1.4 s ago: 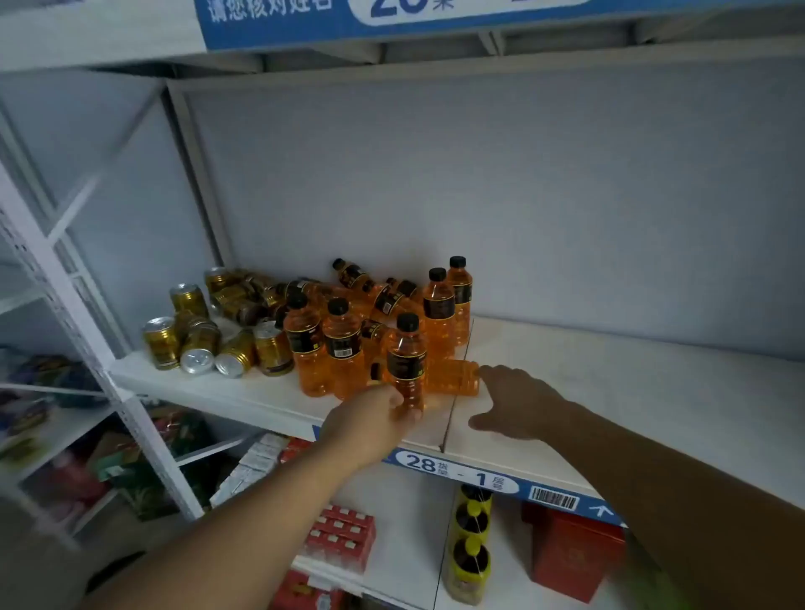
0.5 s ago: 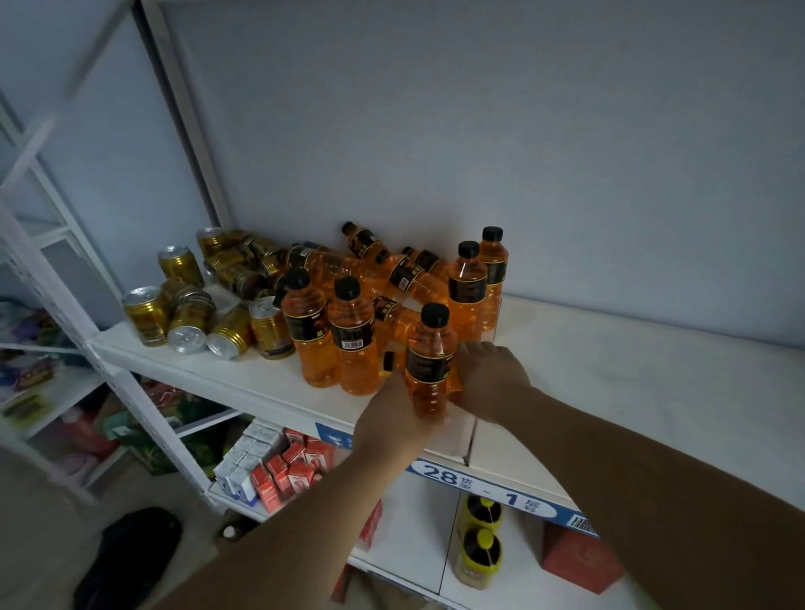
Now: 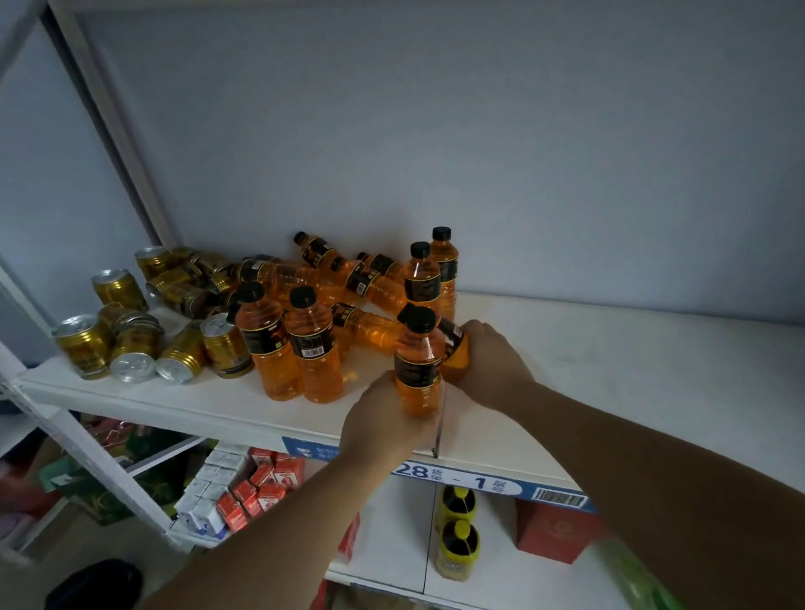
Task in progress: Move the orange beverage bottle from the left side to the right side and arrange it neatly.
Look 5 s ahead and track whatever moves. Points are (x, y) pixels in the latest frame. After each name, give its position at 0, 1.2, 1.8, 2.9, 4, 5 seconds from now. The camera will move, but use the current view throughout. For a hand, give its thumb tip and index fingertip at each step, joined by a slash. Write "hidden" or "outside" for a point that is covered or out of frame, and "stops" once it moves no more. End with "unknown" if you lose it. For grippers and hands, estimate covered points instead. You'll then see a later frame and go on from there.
orange drink bottle with black cap: (420, 362) outside (785, 292) (785, 280) stops
orange drink bottle with black cap: (448, 345) outside outside outside stops
left hand: (435, 407)/(422, 397) (802, 376)/(781, 357) (775, 329)/(761, 317) (758, 339)/(747, 325) (440, 388)/(424, 375) (444, 320)/(411, 299)
right hand: (441, 370)/(457, 344) outside outside (793, 349)/(799, 345) (468, 353)/(470, 332) (444, 278)/(446, 244)

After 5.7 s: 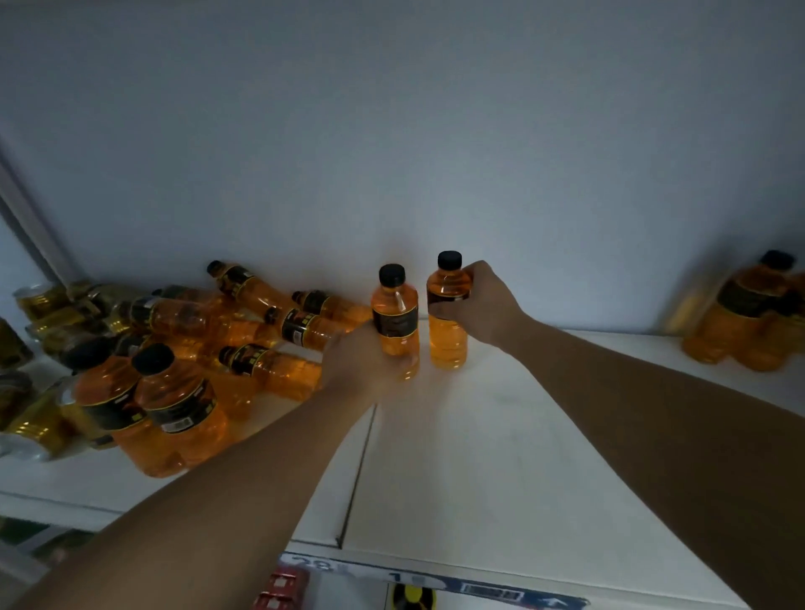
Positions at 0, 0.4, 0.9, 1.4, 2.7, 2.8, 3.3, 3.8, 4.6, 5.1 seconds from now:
orange drink bottle with black cap: (396, 322) (514, 327) (696, 352) (784, 356) (780, 341) (774, 341) (775, 327) stops
orange drink bottle with black cap: (448, 309) (583, 320) outside outside outside outside outside stops
left hand: (414, 352)/(396, 348) (533, 363)/(510, 343) (717, 394)/(686, 368) outside/(768, 372) (788, 388)/(752, 358) (777, 387)/(727, 350) (725, 415)/(675, 376) (513, 457)/(481, 415) (224, 457)/(201, 448) (223, 415)/(159, 417)
right hand: (430, 307)/(454, 285) (561, 311)/(581, 293) (773, 335)/(793, 315) outside outside outside outside (565, 443)/(589, 410) (312, 436)/(324, 399) (298, 402)/(308, 362)

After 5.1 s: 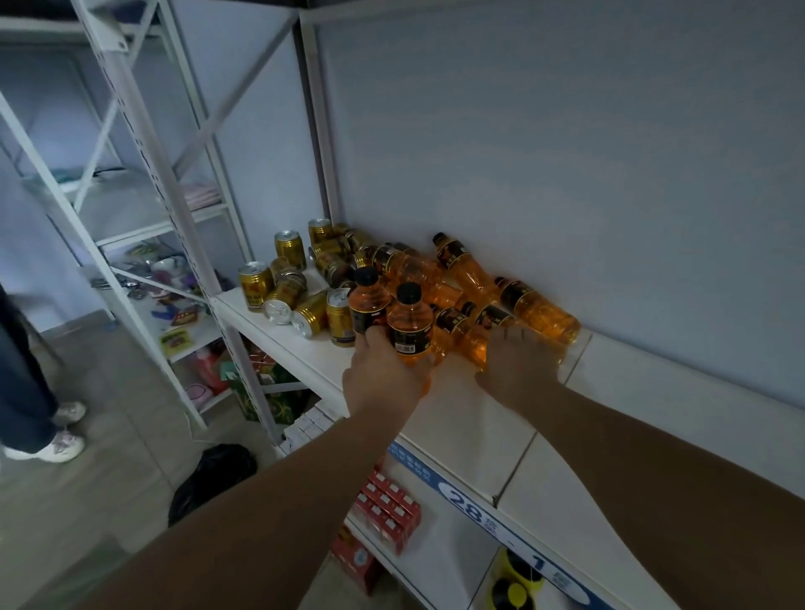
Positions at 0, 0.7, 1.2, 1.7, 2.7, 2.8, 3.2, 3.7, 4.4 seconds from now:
orange drink bottle with black cap: (411, 337) (416, 344) (484, 355) (701, 426) outside outside outside outside outside
orange drink bottle with black cap: (472, 341) (469, 348) (535, 360) outside outside outside outside outside outside
left hand: (430, 354)/(388, 337) (441, 351)/(404, 335) (516, 362)/(486, 347) (763, 452)/(705, 421) outside outside outside outside outside
right hand: (482, 370)/(499, 339) (473, 374)/(497, 341) (534, 397)/(560, 369) (783, 481)/outside outside outside outside outside outside

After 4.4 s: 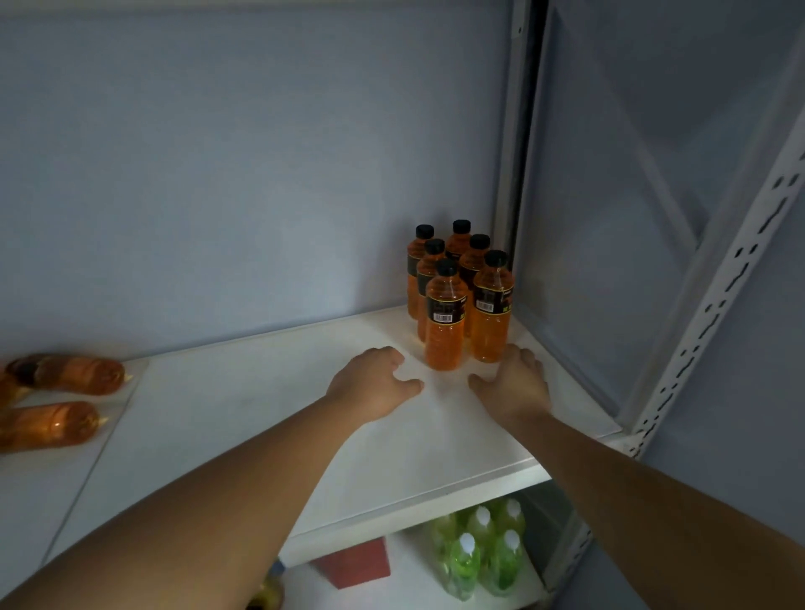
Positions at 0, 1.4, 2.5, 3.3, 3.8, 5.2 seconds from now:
orange drink bottle with black cap: hidden outside outside (351, 388) (443, 368) (459, 363)
orange drink bottle with black cap: (35, 428) (28, 426) (121, 382) (455, 362) (525, 357) (522, 339)
left hand: (422, 379)/(399, 354) outside outside (383, 452)/(361, 416) (466, 427)/(443, 396) (422, 423)/(387, 392)
right hand: (471, 374)/(498, 352) outside (22, 388)/(61, 362) (414, 352)/(450, 322) (495, 341)/(534, 321) (409, 307)/(420, 257)

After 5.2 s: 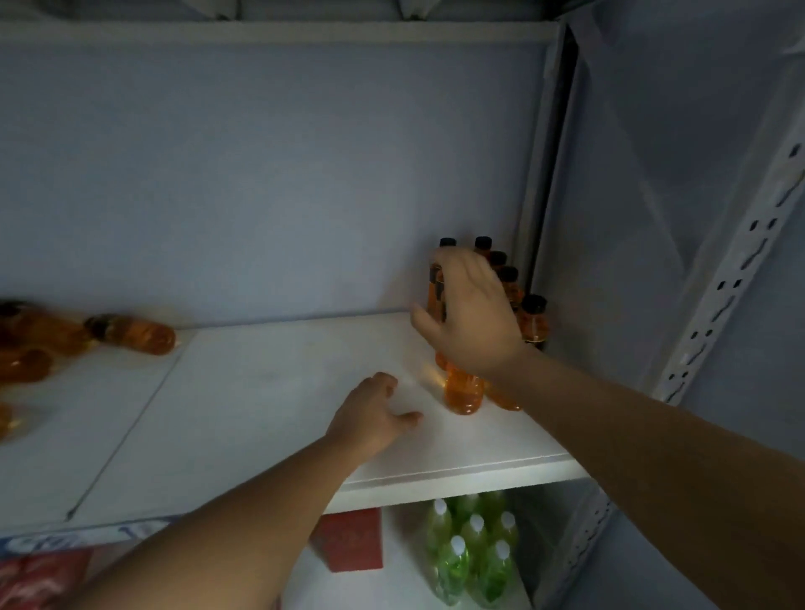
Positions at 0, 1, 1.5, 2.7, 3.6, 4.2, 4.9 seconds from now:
orange drink bottle with black cap: outside outside outside outside (168, 402) (283, 358) (339, 297)
orange drink bottle with black cap: (131, 333) (131, 333) (125, 334) (145, 325) (296, 388) (375, 360) (402, 302)
left hand: (421, 413)/(395, 384) outside outside outside (191, 398)/(201, 383) (308, 358)/(298, 348) (358, 303)/(347, 294)
right hand: (417, 303)/(432, 262) (54, 455)/(88, 405) (100, 364)/(127, 335) (114, 345)/(138, 326) (246, 401)/(282, 376) (337, 368)/(374, 346) (380, 307)/(398, 293)

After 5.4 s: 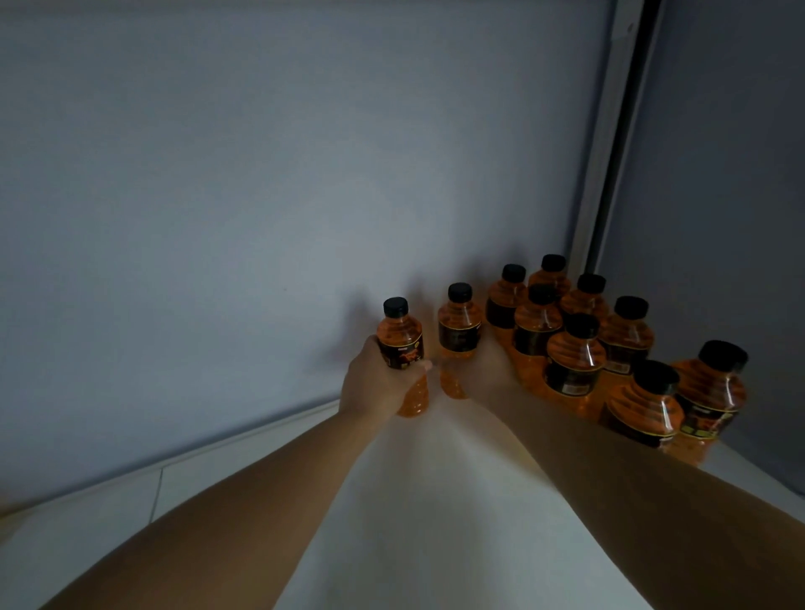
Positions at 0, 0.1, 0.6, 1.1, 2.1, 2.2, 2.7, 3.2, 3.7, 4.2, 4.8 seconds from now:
orange drink bottle with black cap: outside outside outside outside outside outside outside outside outside outside (11, 518)
left hand: (428, 360)/(398, 344) (429, 358)/(400, 341) (432, 363)/(402, 343) (418, 426)/(398, 421) outside outside outside outside outside outside outside
right hand: (437, 360)/(460, 335) (436, 359)/(459, 336) (441, 363)/(462, 348) (450, 432)/(468, 391) outside outside outside outside outside outside outside/(12, 531)

